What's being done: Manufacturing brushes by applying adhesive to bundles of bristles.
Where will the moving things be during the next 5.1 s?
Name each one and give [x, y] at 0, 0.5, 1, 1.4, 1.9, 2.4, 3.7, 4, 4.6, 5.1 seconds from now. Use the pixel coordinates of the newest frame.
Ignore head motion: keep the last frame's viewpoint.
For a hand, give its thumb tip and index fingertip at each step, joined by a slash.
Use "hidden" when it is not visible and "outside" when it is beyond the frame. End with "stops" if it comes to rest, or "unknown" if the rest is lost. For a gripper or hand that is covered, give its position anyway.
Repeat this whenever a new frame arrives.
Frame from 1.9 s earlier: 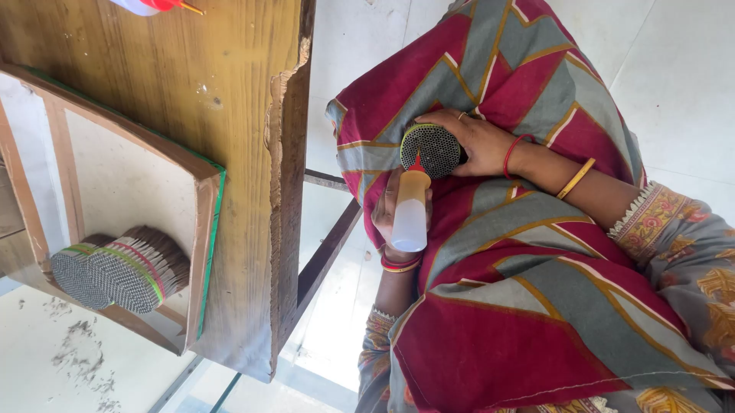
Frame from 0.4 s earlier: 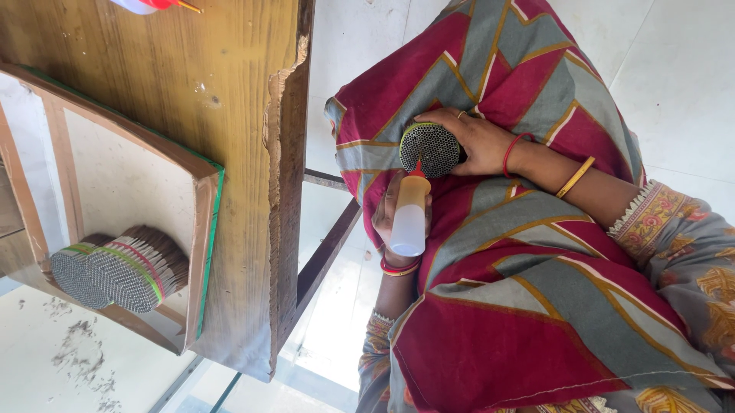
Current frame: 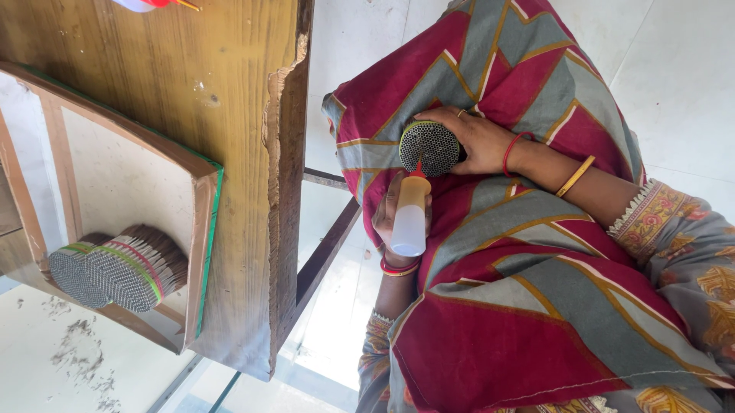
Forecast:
left hand: [431, 192]/[402, 176] [430, 194]/[402, 178] [432, 196]/[403, 180] [433, 197]/[407, 182] [432, 199]/[405, 182] [432, 200]/[405, 183] [434, 204]/[407, 189] [433, 209]/[405, 190] [435, 208]/[408, 190] [442, 190]/[412, 166]

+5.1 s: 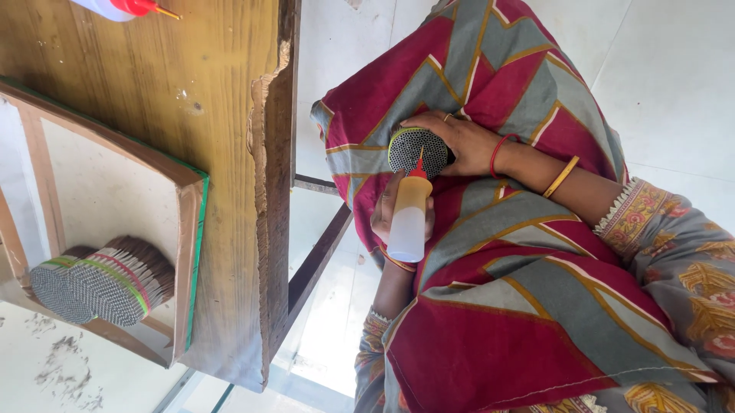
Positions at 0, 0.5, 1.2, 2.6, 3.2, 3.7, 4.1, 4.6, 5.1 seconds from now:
translucent glue bottle with red nozzle: [410, 213] [413, 205] [413, 218] [417, 215] [392, 229] [395, 208] [397, 203] stops
left hand: [432, 194]/[401, 172] [435, 184]/[400, 164] [434, 199]/[409, 179] [437, 197]/[407, 175] [410, 216]/[386, 195] [416, 189]/[382, 169] [414, 180]/[387, 168] stops

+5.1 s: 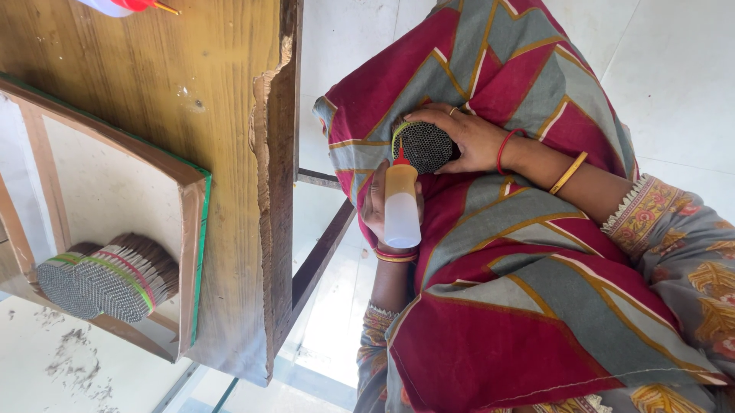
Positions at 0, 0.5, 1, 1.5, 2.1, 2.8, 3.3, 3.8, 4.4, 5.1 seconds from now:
translucent glue bottle with red nozzle: [401, 201] [403, 201] [405, 204] [406, 204] [408, 207] [408, 206] [409, 208] [409, 210] [409, 211] [408, 216]
left hand: [419, 179]/[387, 164] [422, 181]/[384, 163] [425, 183]/[390, 166] [424, 181]/[388, 166] [428, 186]/[391, 169] [425, 185]/[390, 169] [427, 188]/[394, 173] [427, 188]/[393, 173] [426, 190]/[393, 174] [428, 197]/[394, 182]

